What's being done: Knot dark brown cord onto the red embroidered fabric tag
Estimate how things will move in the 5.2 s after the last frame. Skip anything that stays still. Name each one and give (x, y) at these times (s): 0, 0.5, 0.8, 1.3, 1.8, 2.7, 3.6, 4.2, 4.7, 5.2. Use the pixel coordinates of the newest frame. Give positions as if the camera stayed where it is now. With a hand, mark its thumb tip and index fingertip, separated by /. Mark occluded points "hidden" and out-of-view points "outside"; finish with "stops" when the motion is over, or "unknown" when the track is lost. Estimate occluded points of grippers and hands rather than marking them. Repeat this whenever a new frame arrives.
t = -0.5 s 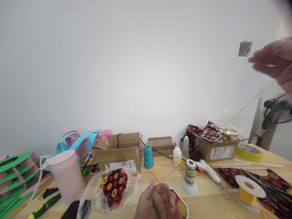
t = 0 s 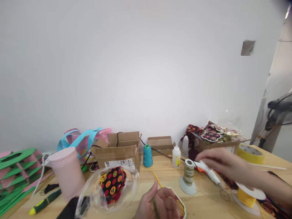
olive green thread bundle: (156, 208) (149, 195) (144, 191) (159, 197) (169, 211) (160, 200) (150, 197) (163, 202) (169, 215) (149, 194)
left hand: (159, 178)/(175, 196) (144, 169)/(159, 161) (130, 169)/(145, 158) (155, 173)/(173, 175) (163, 181)/outside (154, 172)/(171, 179) (138, 170)/(156, 164) (157, 174)/(173, 185) (164, 184)/outside (140, 170)/(150, 167)

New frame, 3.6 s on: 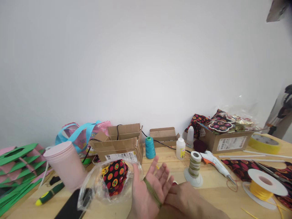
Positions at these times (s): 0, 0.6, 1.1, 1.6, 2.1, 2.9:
olive green thread bundle: (152, 192) (166, 198) (173, 211) (150, 189) (170, 206) (157, 192)
left hand: (139, 164)/(157, 157) (159, 167)/(178, 180) (167, 178)/outside (141, 164)/(151, 161) (161, 171)/(175, 194) (145, 163)/(160, 164)
right hand: (165, 201)/(166, 207) (169, 201)/(170, 199) (170, 189)/(170, 194) (165, 205)/(169, 209) (169, 196)/(172, 199) (171, 196)/(170, 200)

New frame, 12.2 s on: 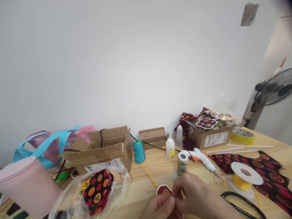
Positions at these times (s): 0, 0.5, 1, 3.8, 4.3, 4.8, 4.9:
olive green thread bundle: (174, 206) (173, 205) hidden hidden hidden (145, 176) (145, 176)
dark brown cord: hidden hidden hidden hidden (195, 127) (225, 117) (190, 143)
right hand: (181, 198)/(174, 203) (182, 201)/(175, 202) (175, 184)/(175, 189) (186, 145)/(188, 149) (195, 112)/(192, 113) (240, 118)/(236, 94) (191, 145)/(180, 138)

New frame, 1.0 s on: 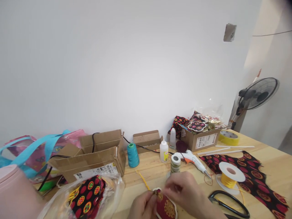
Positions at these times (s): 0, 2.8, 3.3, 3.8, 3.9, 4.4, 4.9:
olive green thread bundle: hidden hidden hidden (139, 180) (139, 181) (143, 183) (144, 184)
dark brown cord: hidden hidden (186, 130) (205, 122) (180, 145) (156, 184) (155, 179)
right hand: (168, 186)/(168, 192) (179, 147)/(181, 151) (186, 116)/(184, 117) (218, 122)/(212, 104) (181, 147)/(171, 140) (157, 183)/(157, 192) (157, 178)/(159, 190)

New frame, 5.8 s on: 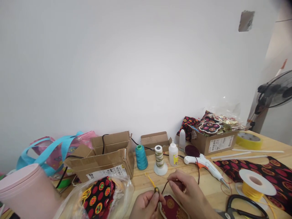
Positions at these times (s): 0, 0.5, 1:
dark brown cord: (170, 181) (173, 179) (180, 181)
right hand: (170, 181)/(166, 183) (173, 178)/(170, 177) (165, 192)/(163, 204)

